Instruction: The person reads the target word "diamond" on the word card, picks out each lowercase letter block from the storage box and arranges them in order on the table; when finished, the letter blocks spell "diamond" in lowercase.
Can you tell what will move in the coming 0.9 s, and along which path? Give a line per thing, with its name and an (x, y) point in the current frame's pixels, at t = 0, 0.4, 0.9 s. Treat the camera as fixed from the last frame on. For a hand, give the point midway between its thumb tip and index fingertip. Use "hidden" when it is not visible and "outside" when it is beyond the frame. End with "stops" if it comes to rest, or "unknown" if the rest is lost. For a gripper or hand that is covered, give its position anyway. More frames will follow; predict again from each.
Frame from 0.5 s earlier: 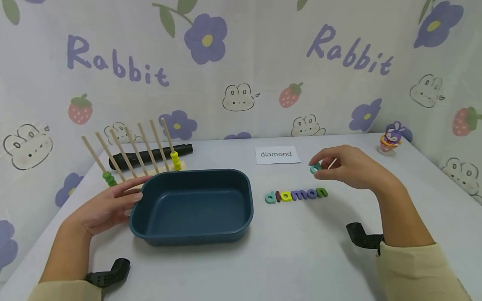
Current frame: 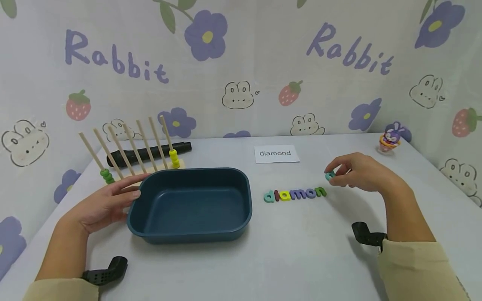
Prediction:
teal letter d block: (330, 176) (333, 186) (330, 190)
right hand: (323, 176) (326, 183) (324, 187)

